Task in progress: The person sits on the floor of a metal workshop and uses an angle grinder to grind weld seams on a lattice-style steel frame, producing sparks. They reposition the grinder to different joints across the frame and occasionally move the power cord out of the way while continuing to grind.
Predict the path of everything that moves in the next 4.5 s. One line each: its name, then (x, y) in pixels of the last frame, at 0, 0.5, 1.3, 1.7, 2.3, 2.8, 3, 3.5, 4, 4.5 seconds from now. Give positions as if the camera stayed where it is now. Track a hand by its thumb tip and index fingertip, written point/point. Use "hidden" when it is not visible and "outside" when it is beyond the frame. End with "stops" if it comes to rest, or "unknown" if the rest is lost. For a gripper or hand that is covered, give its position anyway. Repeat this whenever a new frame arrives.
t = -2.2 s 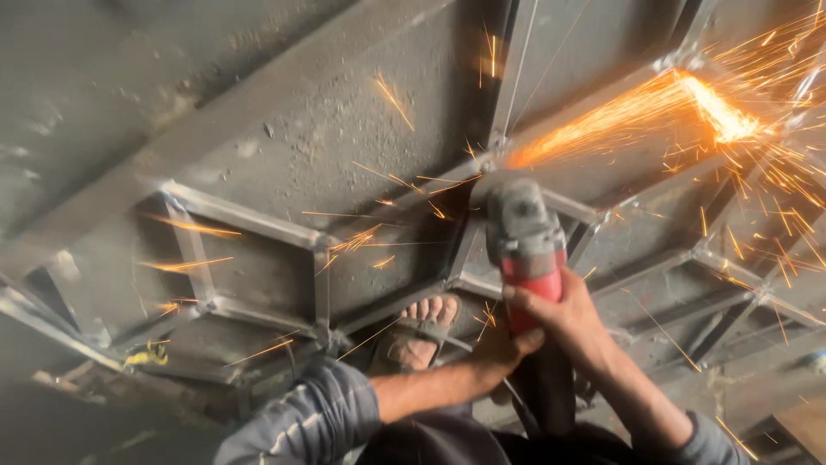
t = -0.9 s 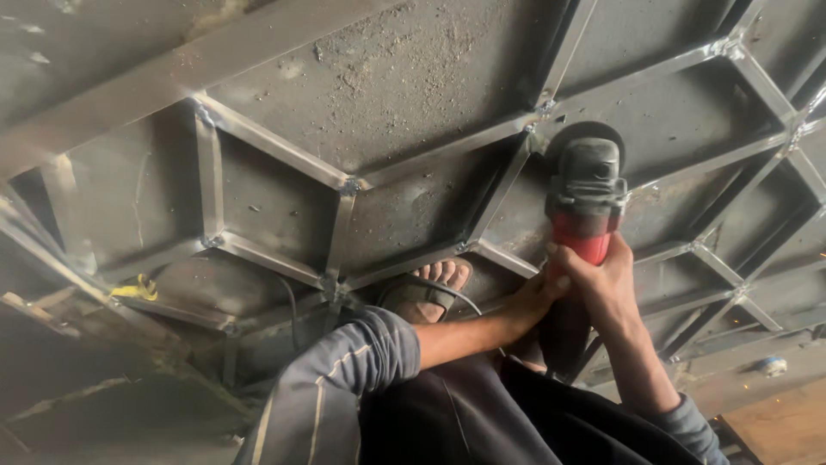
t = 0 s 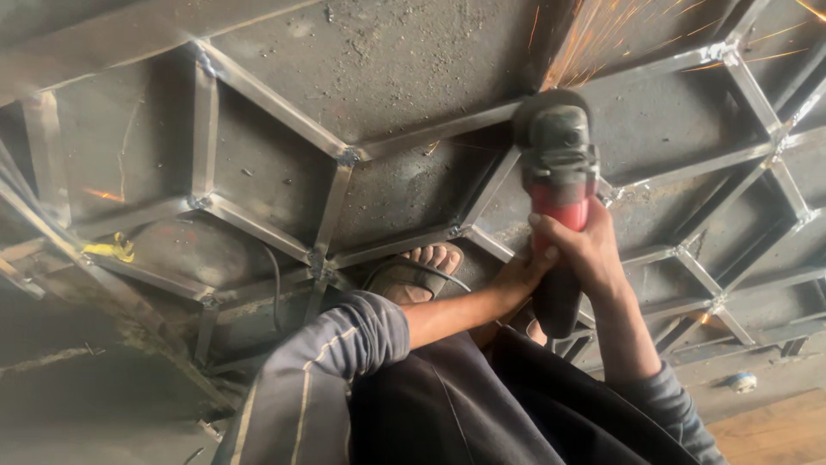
red and black angle grinder: (560, 209) (578, 182) (582, 175) (584, 194) (596, 187) (588, 181) (580, 190) (587, 192) (546, 131) (559, 117)
black power cord with yellow tape: (277, 278) (277, 278) (277, 278) (277, 278) (277, 278) (277, 278) (277, 278) (461, 282) (309, 284) (262, 244)
left hand: (554, 248)/(556, 240) (569, 212)/(573, 195) (570, 206)/(574, 186) (587, 223)/(582, 207) (598, 215)/(594, 205) (587, 208)/(591, 192) (585, 215)/(584, 203) (478, 275)/(457, 250) (366, 292)/(328, 267) (281, 233)/(249, 231)
right hand: (541, 222)/(548, 204) (560, 182)/(564, 163) (560, 180)/(565, 162) (572, 188)/(568, 164) (583, 181)/(569, 175) (576, 177)/(568, 173) (570, 187)/(563, 168) (613, 179)/(560, 158) (593, 87)/(515, 108) (614, 85)/(545, 108)

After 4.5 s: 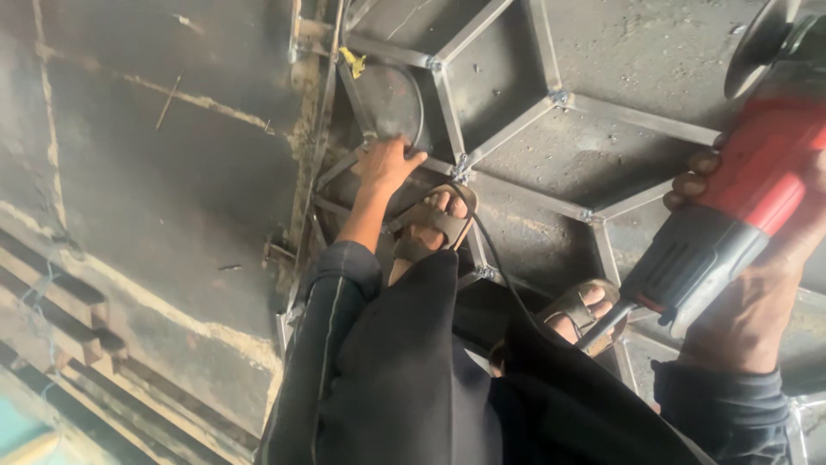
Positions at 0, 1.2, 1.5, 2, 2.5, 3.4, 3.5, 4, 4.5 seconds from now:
red and black angle grinder: (749, 174) (642, 196) (568, 271) (448, 175) (423, 140) (434, 112) (439, 110) (437, 122) (432, 130)
black power cord with yellow tape: (416, 149) (439, 23) outside stops
left hand: (427, 158)/(407, 143) outside outside outside outside outside outside outside outside
right hand: outside/(739, 161) (763, 119)/(739, 124) (602, 237)/(610, 246) (449, 156)/(468, 167) (414, 119)/(431, 133) (439, 90)/(446, 106) (446, 88)/(454, 104) (443, 104)/(449, 116) (439, 113)/(444, 122)

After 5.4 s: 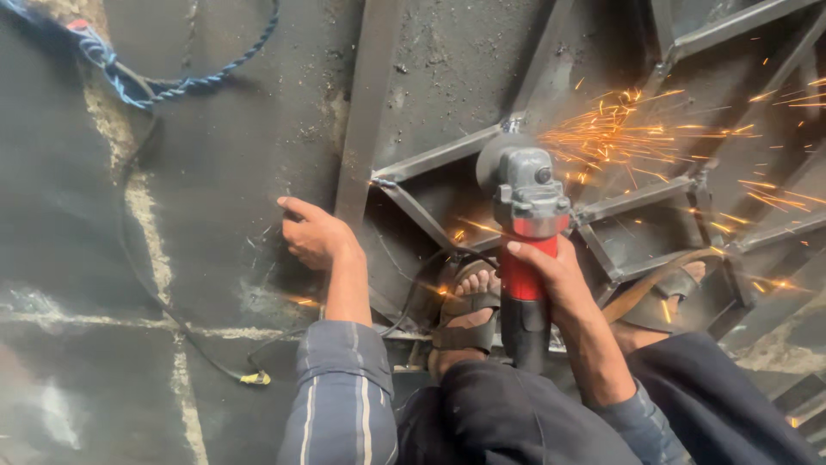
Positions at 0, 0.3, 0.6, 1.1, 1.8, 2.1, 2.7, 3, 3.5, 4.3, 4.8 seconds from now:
red and black angle grinder: (528, 252) (532, 230) (542, 231) (549, 222) (546, 214) (540, 208) (557, 189) (561, 190) (573, 180) (619, 220) (710, 250)
black power cord with yellow tape: (408, 300) (408, 300) (408, 300) (408, 300) (408, 300) (408, 300) (408, 300) (408, 300) (408, 300) (408, 300) (373, 311)
left hand: (281, 196)/(302, 210) (283, 196)/(301, 210) (285, 196)/(303, 205) (285, 192)/(306, 199) (282, 193)/(307, 198) (282, 191)/(312, 200) (286, 190)/(319, 196) (286, 190)/(318, 196) (286, 187)/(319, 198) (296, 184)/(306, 190) (439, 390)/(421, 343)
right hand: (516, 246)/(510, 232) (525, 227)/(520, 212) (523, 231)/(526, 217) (535, 215)/(534, 205) (529, 211)/(531, 190) (519, 210)/(524, 192) (531, 200)/(548, 172) (535, 202)/(549, 172) (545, 187)/(558, 159) (636, 229)/(606, 196) (757, 243)/(690, 207)

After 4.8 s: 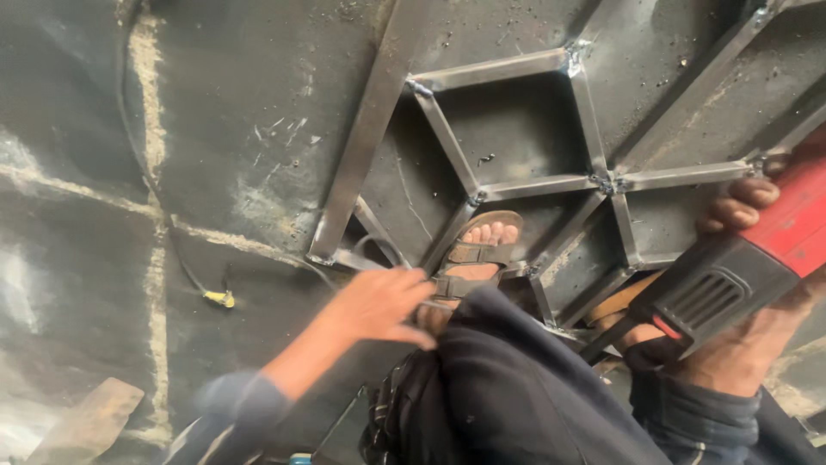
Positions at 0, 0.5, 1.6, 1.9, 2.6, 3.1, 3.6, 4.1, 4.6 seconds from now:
red and black angle grinder: (761, 245) (584, 193) (511, 187) (524, 192) (510, 175) (512, 176) (524, 178) (513, 172) (519, 182)
black power cord with yellow tape: (374, 245) (298, 235) (340, 200) stops
left hand: (425, 344)/(417, 294) (277, 192)/(292, 197) (358, 159)/(353, 182) stops
right hand: (823, 242)/(749, 197) (572, 201)/(571, 169) (490, 196)/(499, 176) (503, 193)/(509, 175) (489, 178)/(497, 160) (489, 175)/(496, 156) (497, 177)/(503, 158) (491, 181)/(499, 159) (494, 192)/(502, 172)

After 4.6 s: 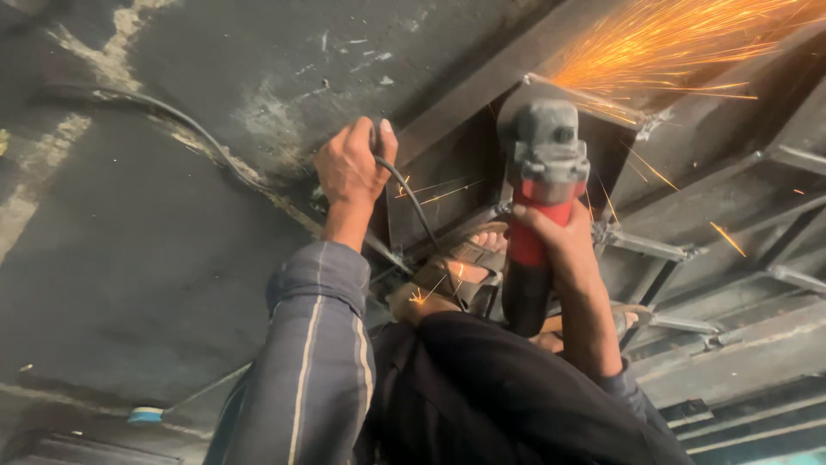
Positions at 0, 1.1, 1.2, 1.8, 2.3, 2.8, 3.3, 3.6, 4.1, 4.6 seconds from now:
red and black angle grinder: (542, 209) (550, 203) (554, 201) (543, 205) (545, 208) (491, 196) (489, 211) (497, 201) (581, 313) (529, 288)
black power cord with yellow tape: (382, 161) (387, 172) (386, 171) (384, 169) (376, 168) (317, 170) (319, 170) (331, 173) (309, 175) (297, 162)
left hand: (386, 122)/(370, 142) (389, 133)/(374, 149) (389, 132)/(375, 150) (387, 130)/(373, 146) (379, 129)/(366, 148) (328, 126)/(318, 143) (326, 128)/(318, 145) (334, 130)/(327, 145) (324, 132)/(308, 150) (320, 120)/(294, 128)
right hand: (520, 210)/(524, 192) (529, 210)/(536, 191) (530, 208)/(540, 188) (525, 202)/(533, 188) (522, 200)/(529, 186) (470, 201)/(492, 172) (468, 217)/(485, 186) (476, 209)/(491, 177) (576, 304)/(573, 291) (524, 283)/(530, 269)

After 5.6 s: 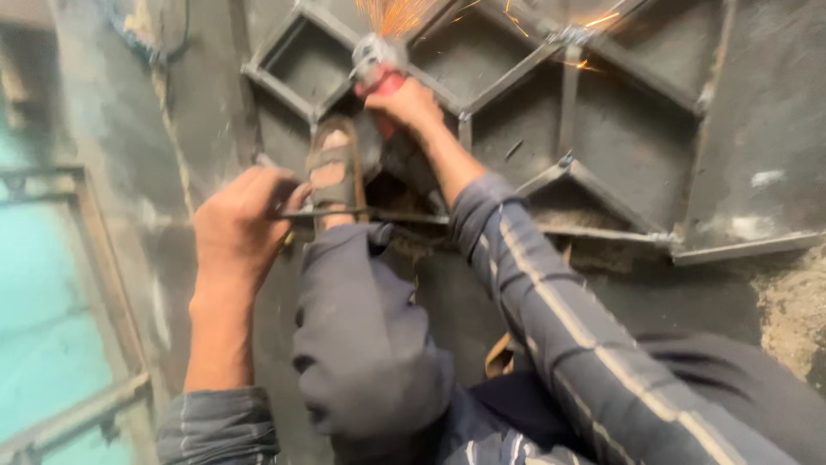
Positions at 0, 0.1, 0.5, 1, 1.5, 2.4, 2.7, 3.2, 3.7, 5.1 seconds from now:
red and black angle grinder: (388, 97) (390, 94) (419, 81) (473, 84) (479, 101) (463, 110) (470, 118) (490, 115) (479, 123) (478, 95)
black power cord with yellow tape: (303, 213) (321, 221) (369, 245) (359, 311) (330, 245) (334, 256) (338, 297) (387, 232) (336, 246) (336, 246)
left hand: (309, 188)/(292, 187) (331, 195)/(308, 196) (382, 245)/(377, 237) (374, 307)/(378, 309) (340, 245)/(341, 244) (341, 287)/(340, 257) (351, 301)/(380, 296) (398, 244)/(399, 235) (489, 174)/(500, 166) (486, 152)/(507, 140)
right hand: (363, 102)/(397, 86) (362, 102)/(392, 90) (391, 73)/(409, 65) (446, 74)/(459, 63) (455, 94)/(473, 84) (440, 100)/(457, 97) (449, 121)/(469, 118) (469, 112)/(489, 104) (446, 122)/(465, 106) (447, 98)/(467, 82)

